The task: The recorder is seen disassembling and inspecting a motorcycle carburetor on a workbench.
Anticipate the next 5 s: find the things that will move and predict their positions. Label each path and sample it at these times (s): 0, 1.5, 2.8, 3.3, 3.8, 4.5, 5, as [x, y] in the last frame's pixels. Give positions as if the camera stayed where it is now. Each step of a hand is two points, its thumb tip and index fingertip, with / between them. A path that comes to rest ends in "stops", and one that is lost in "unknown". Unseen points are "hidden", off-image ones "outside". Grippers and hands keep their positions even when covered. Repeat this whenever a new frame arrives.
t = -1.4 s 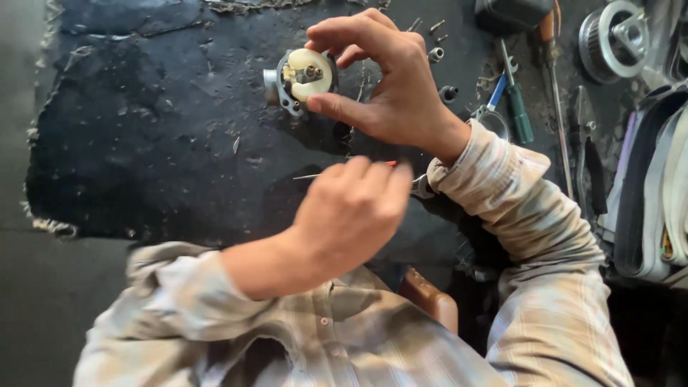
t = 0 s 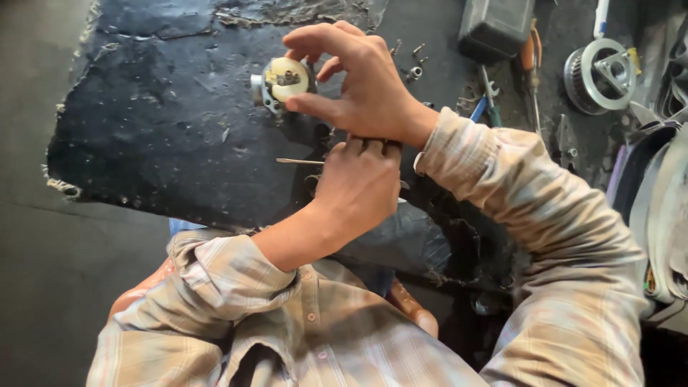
carburetor with cream float: [284, 83] [290, 85] [283, 70] stops
left hand: [388, 173]/[386, 153] [395, 185]/[398, 178] [255, 51]/[266, 46] [264, 52]/[271, 54] [263, 51]/[270, 55] [262, 51]/[269, 47] [259, 50]/[268, 30]
right hand: [292, 103]/[285, 36] [299, 109]/[282, 36] [295, 94]/[282, 18] [295, 94]/[282, 14] [294, 91]/[284, 6] stops

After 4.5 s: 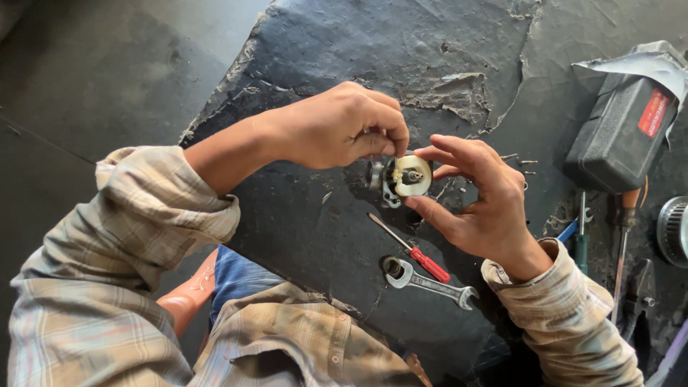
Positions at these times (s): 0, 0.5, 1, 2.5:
left hand: [392, 152]/[399, 150] [393, 155]/[408, 142] [375, 197]/[412, 147] [385, 202]/[412, 151]

